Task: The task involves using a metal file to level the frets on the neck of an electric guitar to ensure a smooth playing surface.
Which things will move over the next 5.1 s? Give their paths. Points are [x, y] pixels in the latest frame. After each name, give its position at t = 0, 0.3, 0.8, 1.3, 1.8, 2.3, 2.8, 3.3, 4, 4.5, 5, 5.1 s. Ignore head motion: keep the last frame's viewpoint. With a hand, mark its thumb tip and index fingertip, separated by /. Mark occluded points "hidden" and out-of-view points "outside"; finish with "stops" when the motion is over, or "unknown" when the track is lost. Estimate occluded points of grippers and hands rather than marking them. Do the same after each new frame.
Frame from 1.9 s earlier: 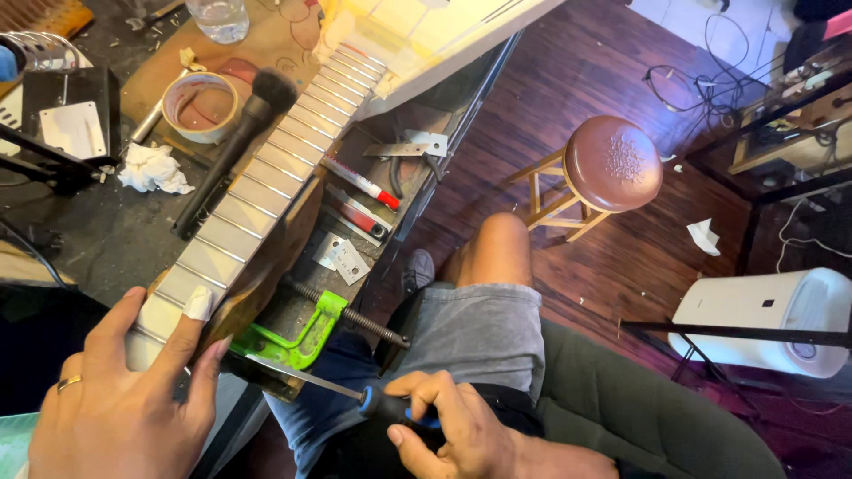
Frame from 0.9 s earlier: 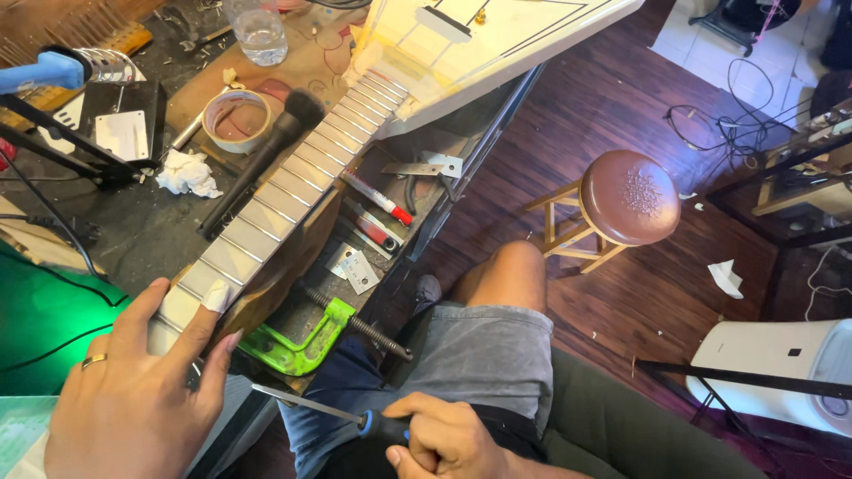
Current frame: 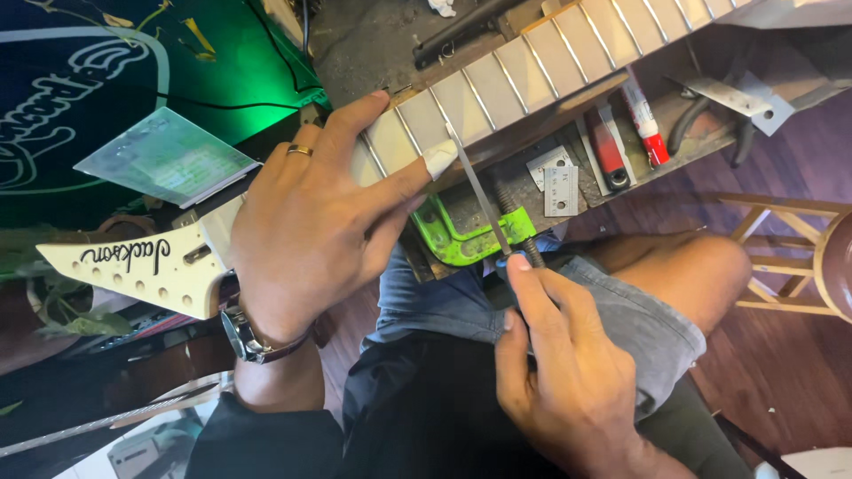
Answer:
metal file with black and blue handle: [498, 232] [474, 177] [457, 152] [466, 173] [513, 169] [522, 217] [502, 239] [498, 244] [511, 239] [472, 176] [501, 223] [504, 236]
right hand: [522, 309]/[519, 262] [502, 263]/[502, 206] [491, 242]/[496, 176] [498, 261]/[504, 194] [539, 255]/[546, 191] [559, 294]/[560, 236] [514, 308]/[518, 264] [509, 293]/[511, 250] [549, 297]/[536, 244] [513, 245]/[504, 186] [533, 301]/[529, 232] [526, 304]/[525, 240]

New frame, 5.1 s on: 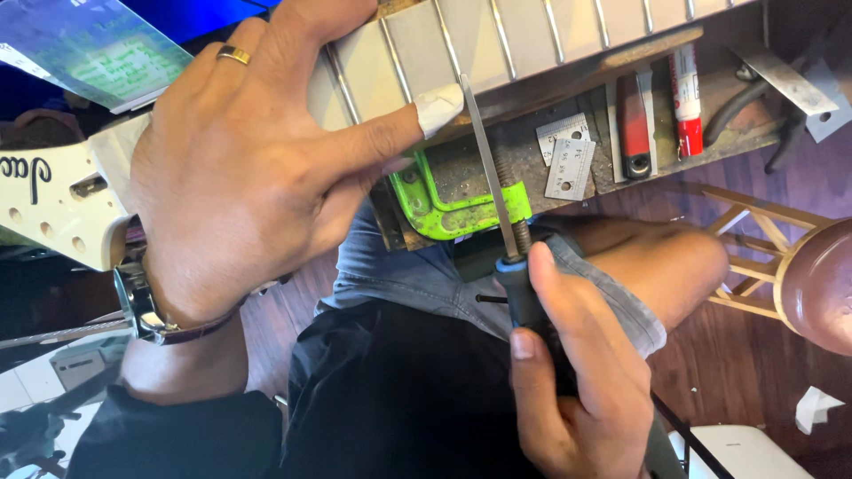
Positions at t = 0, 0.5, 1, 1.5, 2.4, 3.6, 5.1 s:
metal file with black and blue handle: [507, 233] [499, 187] [505, 148] [507, 223] [495, 157] [503, 128] [474, 149]
left hand: [398, 135]/[416, 122] [358, 128]/[418, 122] [410, 131]/[411, 118] [324, 141]/[415, 123] [391, 120]/[413, 105] [409, 132]/[408, 118] [404, 133]/[405, 109]
right hand: [520, 323]/[533, 242] [527, 285]/[539, 202] [527, 254]/[553, 169] [529, 304]/[535, 243] [530, 257]/[533, 167] [530, 233]/[545, 145] [493, 255]/[508, 178]

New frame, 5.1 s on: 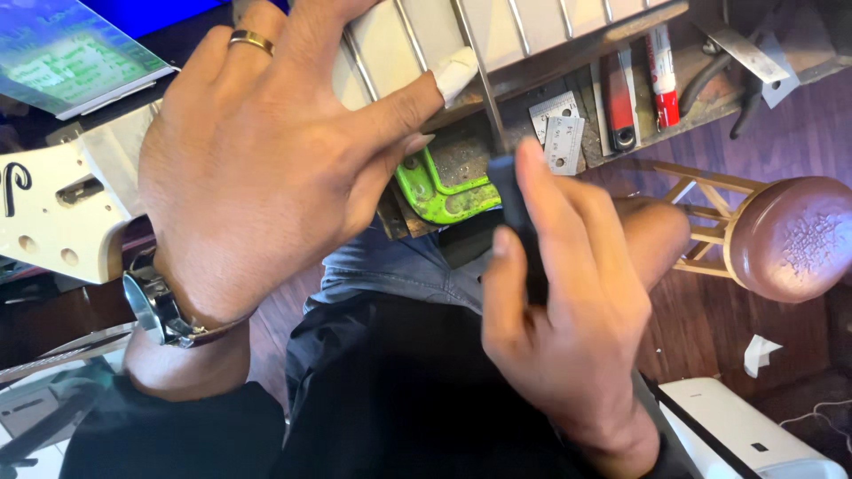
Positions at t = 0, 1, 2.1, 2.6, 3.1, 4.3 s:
metal file with black and blue handle: [497, 130] [516, 202] [504, 124] [476, 49] [471, 40] [561, 150]
left hand: [414, 121]/[419, 96] [400, 125]/[414, 101] [420, 122]/[428, 95] [408, 130]/[415, 103] [405, 136]/[406, 105] [413, 120]/[419, 98]
right hand: [519, 233]/[533, 156] [532, 274]/[545, 213] [527, 232]/[539, 163] [502, 179]/[514, 82] [491, 178]/[514, 73] [568, 249]/[594, 179]

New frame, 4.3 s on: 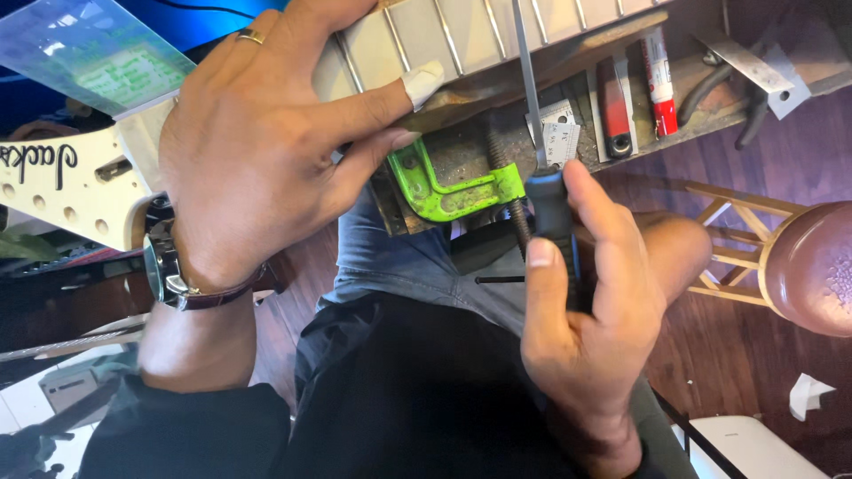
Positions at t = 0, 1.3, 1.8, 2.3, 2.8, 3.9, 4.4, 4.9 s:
metal file with black and blue handle: [539, 146] [454, 70] [467, 110] [467, 119] [472, 135] [519, 136] [475, 92] [471, 86]
left hand: [407, 119]/[410, 98] [404, 122]/[402, 98] [405, 130]/[395, 93] [402, 134]/[393, 93] [404, 127]/[394, 100] [411, 114]/[418, 86] [407, 117]/[410, 107] [402, 109]/[419, 91]
right hand: [545, 241]/[570, 175] [483, 180]/[479, 90] [485, 215]/[497, 133] [505, 209]/[489, 126] [490, 224]/[493, 149] [551, 219]/[570, 147] [496, 193]/[504, 112] [500, 183]/[504, 106]

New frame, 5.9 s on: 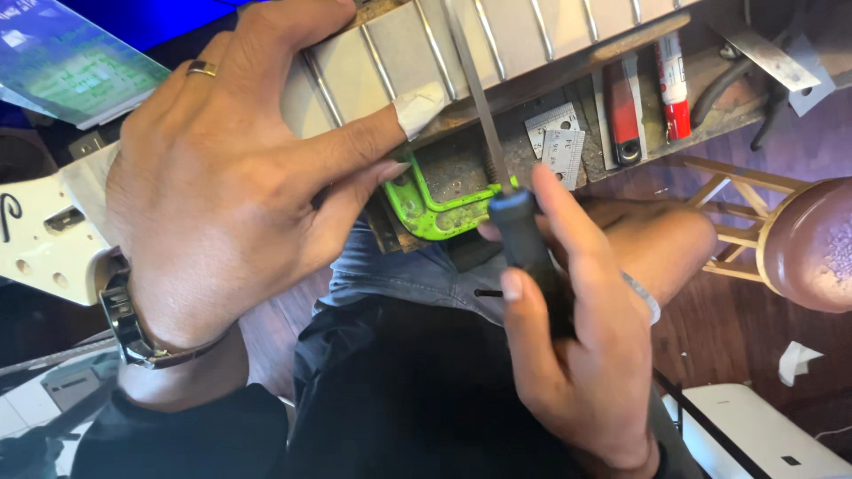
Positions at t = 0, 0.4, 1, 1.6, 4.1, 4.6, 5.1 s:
metal file with black and blue handle: [501, 166] [468, 125] [474, 137] [509, 223] hidden hidden [794, 316]
left hand: [395, 147]/[395, 133] [386, 144]/[396, 134] [397, 150]/[373, 105] [400, 161]/[383, 111] [423, 143]/[388, 79] [426, 154]/[385, 79] [420, 159]/[389, 100]
right hand: [514, 276]/[539, 183] [497, 242]/[514, 149] [515, 264]/[523, 155] [544, 307]/[539, 212] unknown

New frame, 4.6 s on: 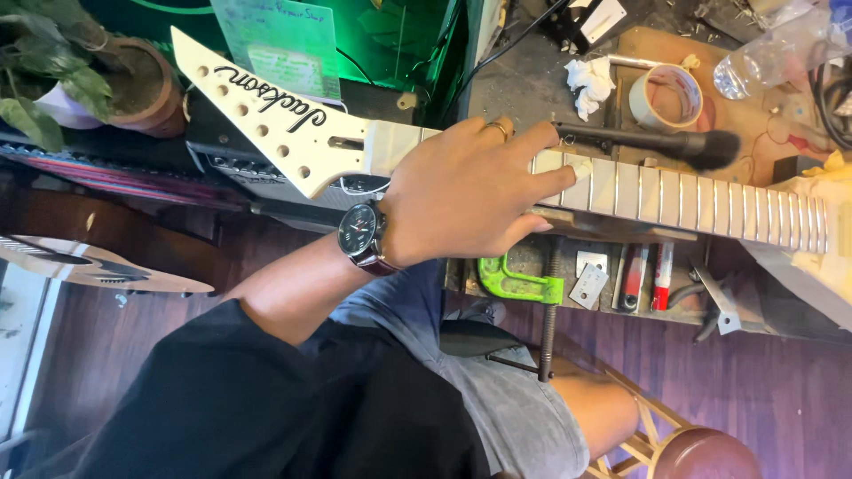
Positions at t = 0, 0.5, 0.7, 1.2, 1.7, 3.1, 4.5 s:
metal file with black and blue handle: hidden [721, 409] [634, 289] [586, 269] [601, 207] [598, 206] [599, 225]
left hand: [543, 228]/[556, 179] [542, 228]/[548, 190] [546, 231]/[553, 202] [547, 219]/[553, 205] [543, 219]/[554, 192] [542, 225]/[559, 195] [545, 223]/[556, 201]

